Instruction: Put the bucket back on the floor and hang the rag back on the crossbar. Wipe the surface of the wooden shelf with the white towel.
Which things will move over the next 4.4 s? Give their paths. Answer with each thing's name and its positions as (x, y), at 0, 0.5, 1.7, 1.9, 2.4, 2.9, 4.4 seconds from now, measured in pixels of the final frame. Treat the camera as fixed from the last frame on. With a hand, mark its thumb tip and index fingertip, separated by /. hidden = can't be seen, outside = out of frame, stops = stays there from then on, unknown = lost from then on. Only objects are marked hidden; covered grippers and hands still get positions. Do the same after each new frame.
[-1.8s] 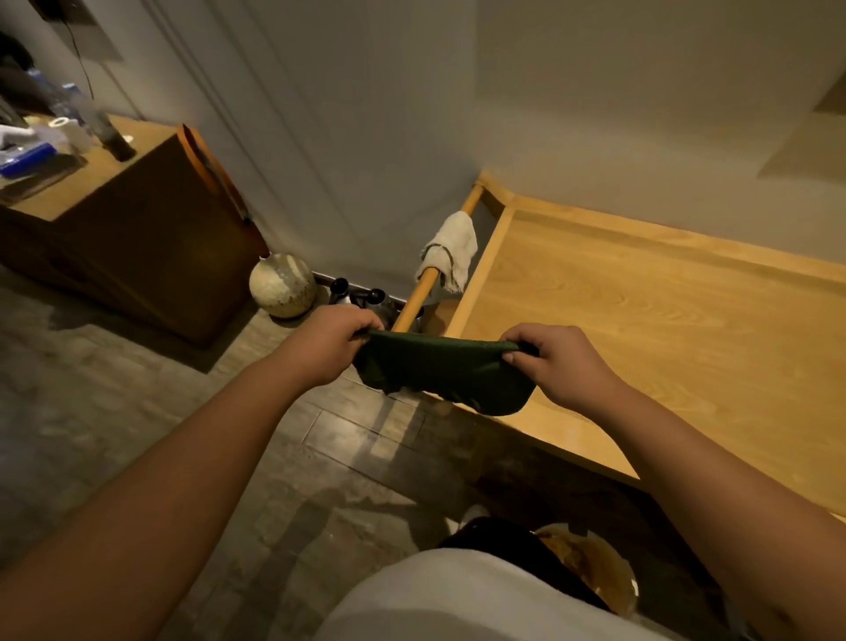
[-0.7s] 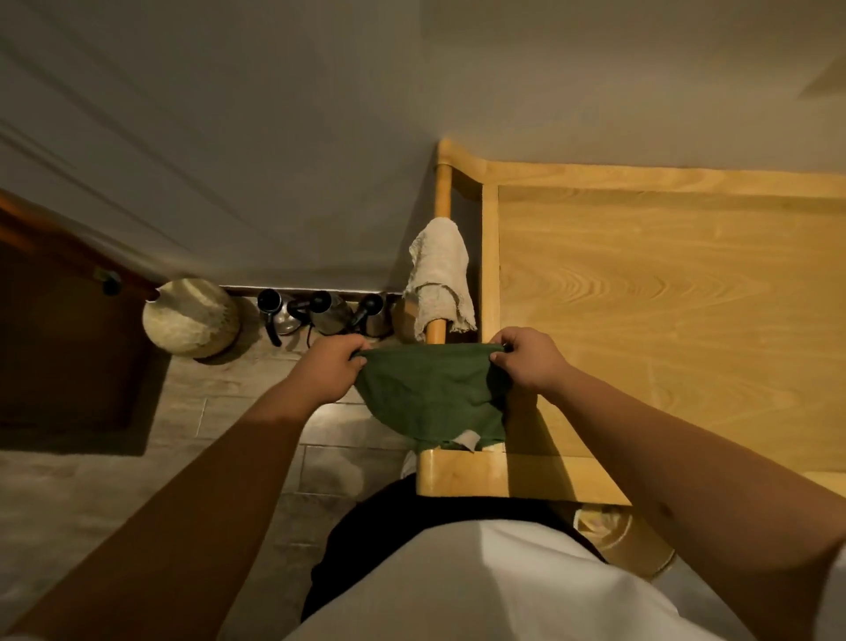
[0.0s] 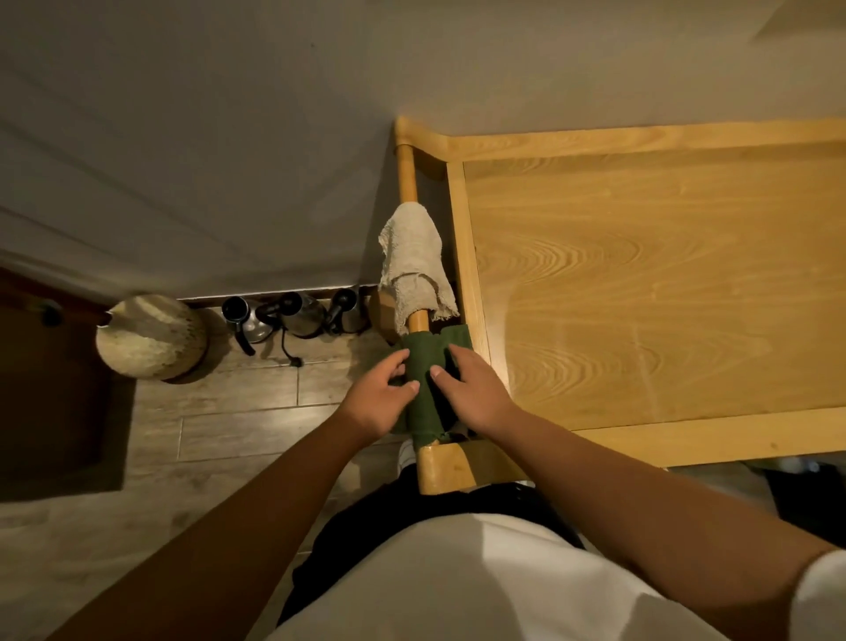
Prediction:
white towel: (415, 264) (415, 264) (522, 268) (569, 347) (556, 413) (552, 410) (500, 165)
left hand: (413, 383)/(403, 351) (401, 336)/(384, 296) (471, 287)/(490, 244) (528, 377)/(549, 335) (547, 487)/(533, 421) (467, 307)/(453, 267) (464, 288)/(437, 246)
right hand: (430, 366)/(445, 346) (439, 321)/(445, 297) (567, 275)/(556, 257) (624, 373)/(611, 346) (583, 471)/(584, 424) (507, 447)/(529, 381) (465, 166)/(475, 138)

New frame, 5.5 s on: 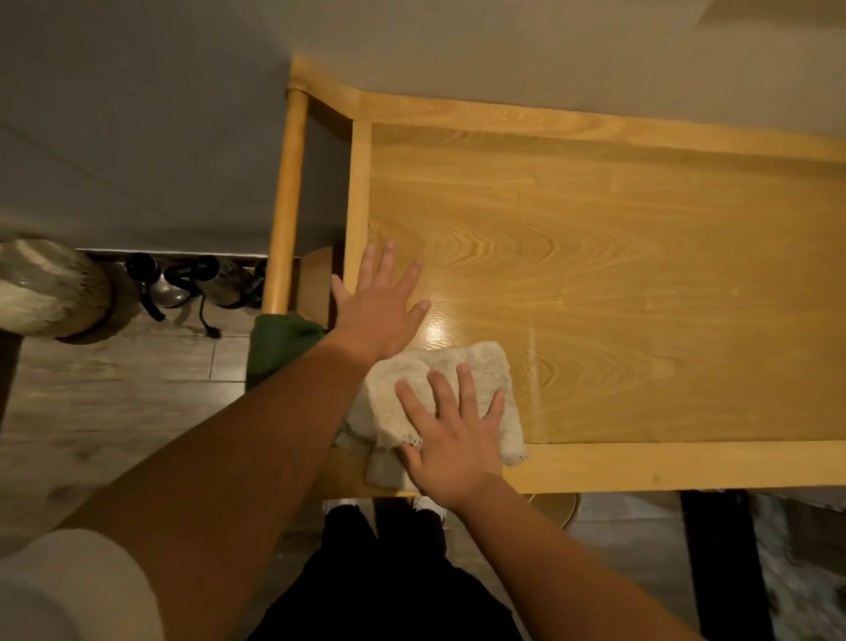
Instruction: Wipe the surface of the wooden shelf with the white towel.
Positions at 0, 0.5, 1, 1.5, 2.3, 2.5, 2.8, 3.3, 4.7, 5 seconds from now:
white towel: (443, 407) (503, 413) (487, 203) (482, 130) (523, 395) (532, 414) (562, 419) (572, 399) (560, 227) (587, 332)
left hand: (427, 300)/(418, 261) (424, 298)/(410, 255) (439, 301)/(411, 253) (439, 302)/(411, 253) (432, 293)/(413, 249) (479, 297)/(458, 246) (518, 313)/(501, 264) (511, 315)/(494, 268) (519, 307)/(500, 265) (506, 312)/(493, 269)
right hand: (400, 443)/(405, 383) (463, 436)/(477, 371) (455, 209)/(468, 170) (455, 131)/(470, 100) (498, 418)/(494, 366) (507, 448)/(504, 390) (543, 454)/(536, 395) (550, 424)/(548, 365) (537, 235)/(547, 198) (567, 346)/(573, 301)

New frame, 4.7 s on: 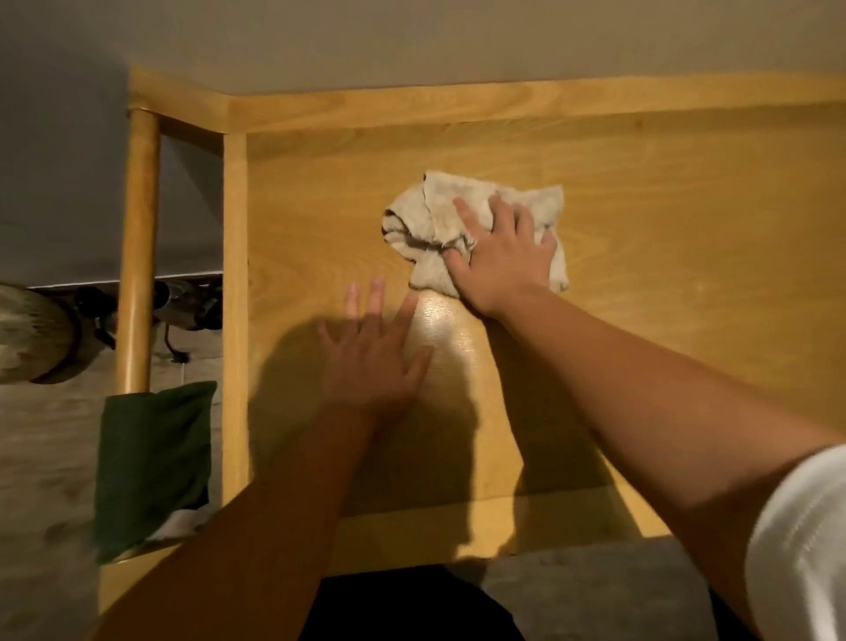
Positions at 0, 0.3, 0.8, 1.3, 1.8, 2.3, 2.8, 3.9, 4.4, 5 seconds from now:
white towel: (478, 235) (516, 363) (544, 408) (592, 445) (583, 408) (540, 209) (518, 115) (611, 447) (657, 472) (673, 330)
left hand: (431, 342)/(411, 291) (419, 347)/(405, 295) (429, 344)/(408, 294) (432, 347)/(404, 297) (506, 342)/(485, 291) (504, 344)/(479, 294) (502, 348)/(480, 295) (512, 343)/(477, 289) (595, 333)/(554, 277) (599, 309)/(555, 263)
right hand: (450, 249)/(462, 201) (493, 382)/(498, 325) (469, 390)/(517, 350) (526, 461)/(567, 393) (526, 414)/(550, 361) (493, 212)/(516, 171) (474, 110)/(499, 76) (556, 466)/(581, 407) (605, 487)/(629, 436) (626, 327)/(648, 288)

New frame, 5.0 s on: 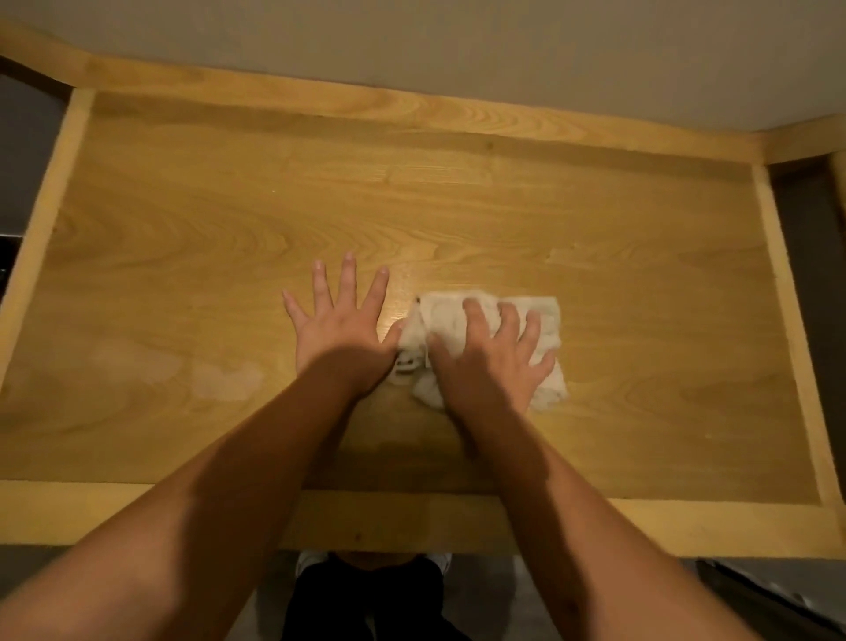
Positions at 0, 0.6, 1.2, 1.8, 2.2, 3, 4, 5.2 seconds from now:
white towel: (482, 348) (465, 134) (491, 313) (544, 481) (549, 372) (530, 131) (552, 477) (610, 226)
left hand: (404, 313)/(378, 264) (405, 321)/(378, 268) (393, 315)/(381, 268) (499, 330)/(469, 275) (485, 322)/(469, 271) (486, 327)/(467, 276) (473, 318)/(464, 277) (567, 328)/(543, 280)
right hand: (432, 337)/(470, 303) (418, 121)/(454, 104) (444, 323)/(472, 284) (496, 485)/(530, 438) (501, 363)/(531, 330) (494, 116)/(521, 96) (506, 472)/(545, 436) (578, 210)/(599, 192)

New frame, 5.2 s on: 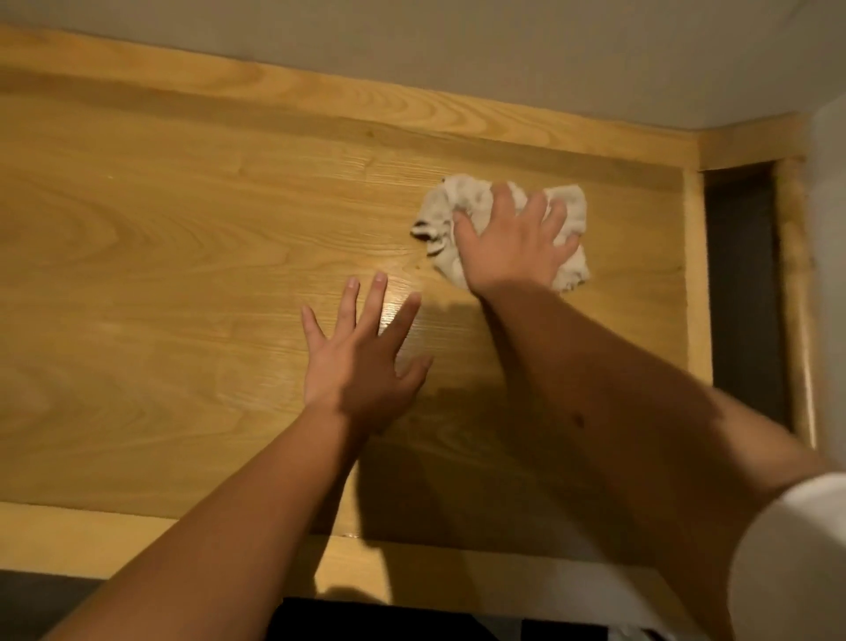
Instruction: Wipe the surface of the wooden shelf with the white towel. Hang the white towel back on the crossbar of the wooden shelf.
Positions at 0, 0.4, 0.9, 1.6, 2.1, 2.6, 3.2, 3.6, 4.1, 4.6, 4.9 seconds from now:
white towel: (502, 234) (506, 133) (508, 412) (574, 543) (608, 361) (605, 148) (609, 401) (580, 554) (592, 557) (607, 592) (635, 633)
left hand: (427, 351)/(411, 294) (430, 353)/(414, 294) (420, 347)/(415, 293) (550, 379)/(523, 311) (531, 367)/(519, 310) (532, 376)/(511, 318) (526, 368)/(517, 309) (562, 409)/(538, 362) (560, 542)/(523, 482) (573, 569)/(565, 568) (567, 613)/(582, 593)
right hand: (460, 215)/(498, 194) (463, 110)/(504, 95) (469, 412)/(504, 382) (530, 538)/(565, 498) (561, 344)/(597, 318) (566, 131)/(596, 118) (564, 403)/(598, 371) (538, 557)/(581, 512) (648, 541)/(685, 484) (644, 564)/(677, 547) (703, 609)/(703, 566)

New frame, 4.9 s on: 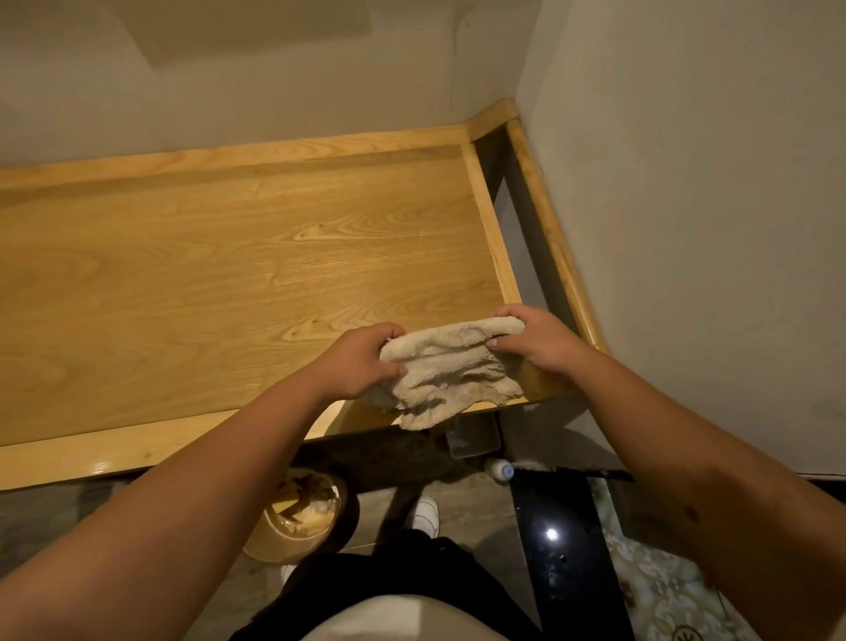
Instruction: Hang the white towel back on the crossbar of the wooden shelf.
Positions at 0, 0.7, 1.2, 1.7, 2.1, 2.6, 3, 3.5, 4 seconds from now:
white towel: (451, 370) (358, 351) (147, 433) outside outside outside outside outside outside
left hand: (404, 366)/(408, 351) (277, 326)/(283, 315) (56, 449)/(55, 433) outside outside outside outside outside outside
right hand: (484, 343)/(482, 324) (408, 296)/(397, 287) (186, 354)/(175, 349) outside outside outside outside outside outside

